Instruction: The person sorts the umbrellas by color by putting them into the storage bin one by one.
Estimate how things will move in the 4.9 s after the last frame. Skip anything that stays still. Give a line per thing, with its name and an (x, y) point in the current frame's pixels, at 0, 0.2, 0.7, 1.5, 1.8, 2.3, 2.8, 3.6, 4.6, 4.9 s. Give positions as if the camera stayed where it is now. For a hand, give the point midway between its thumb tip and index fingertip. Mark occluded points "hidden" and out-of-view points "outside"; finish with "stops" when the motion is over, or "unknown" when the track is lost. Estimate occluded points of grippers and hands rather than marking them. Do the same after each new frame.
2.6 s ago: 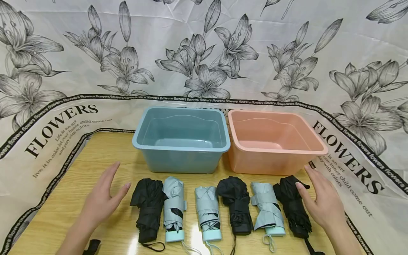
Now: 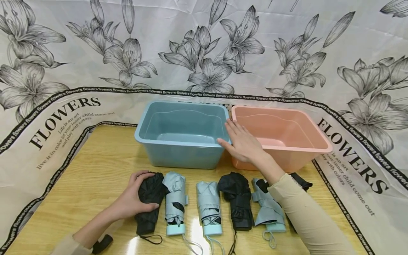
black folded umbrella: (150, 201) (148, 198) (143, 175) (164, 109) (171, 121) (175, 131) (172, 135) (165, 134) stops
left hand: (163, 188) (161, 185) (153, 163) (174, 100) (181, 113) (185, 130) (179, 135) (182, 126) (179, 171) (186, 185)

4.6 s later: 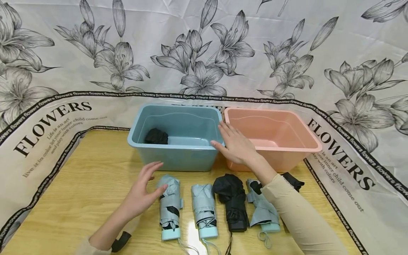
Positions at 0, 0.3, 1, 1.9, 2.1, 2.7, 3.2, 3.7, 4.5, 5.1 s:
light blue folded umbrella: (170, 207) (170, 207) (170, 207) (174, 204) (173, 199) (166, 165) (192, 118) (217, 98) (259, 117) (256, 131)
left hand: (172, 174) (180, 188) (183, 194) (186, 195) (186, 192) (177, 159) (198, 111) (224, 89) (265, 107) (262, 128)

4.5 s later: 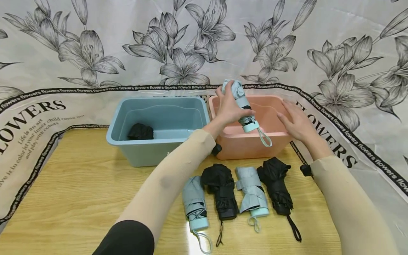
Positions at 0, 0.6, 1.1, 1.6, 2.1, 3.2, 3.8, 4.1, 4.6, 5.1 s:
light blue folded umbrella: (242, 106) (240, 119) (241, 121) (247, 129) (240, 130) stops
left hand: (248, 95) (248, 116) (249, 124) (255, 129) (268, 112) (214, 172) (203, 189) stops

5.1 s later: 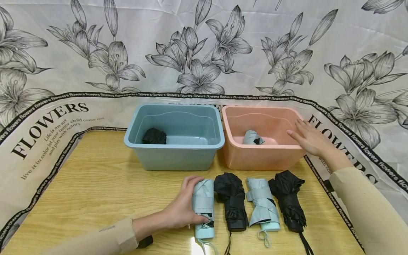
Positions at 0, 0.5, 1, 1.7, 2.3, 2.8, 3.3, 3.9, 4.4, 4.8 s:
light blue folded umbrella: (203, 207) (213, 180) (246, 129) (253, 123) (251, 136) (243, 141) (236, 139) stops
left hand: (213, 197) (219, 171) (251, 123) (261, 117) (254, 135) (257, 135) (265, 117) (220, 120) (161, 129) (152, 136)

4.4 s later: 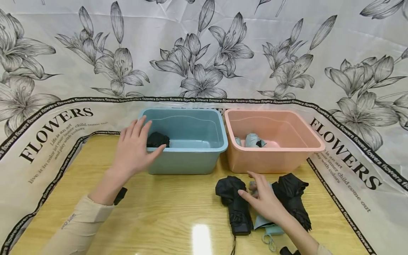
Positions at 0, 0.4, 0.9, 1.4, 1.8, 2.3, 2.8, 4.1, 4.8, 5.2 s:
black folded umbrella: (237, 205) (235, 205) (236, 202) (228, 168) (214, 130) (187, 113) (178, 131) (171, 140) stops
left hand: (165, 133) (156, 140) unknown
right hand: (249, 178) (236, 187) (239, 183) (240, 154) (228, 118) (197, 102) (186, 124) (181, 135) (193, 121) (224, 129)

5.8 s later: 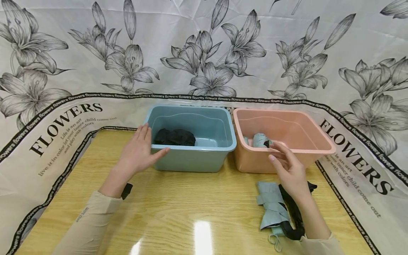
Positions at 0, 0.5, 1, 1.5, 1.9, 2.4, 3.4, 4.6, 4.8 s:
light blue folded umbrella: (273, 208) (273, 208) (273, 208) (271, 209) (270, 209) (272, 207) (304, 160) (290, 128) (286, 132)
right hand: (277, 149) (284, 176) (279, 194) (272, 194) (268, 194) (270, 193) (305, 148) (294, 117) (288, 123)

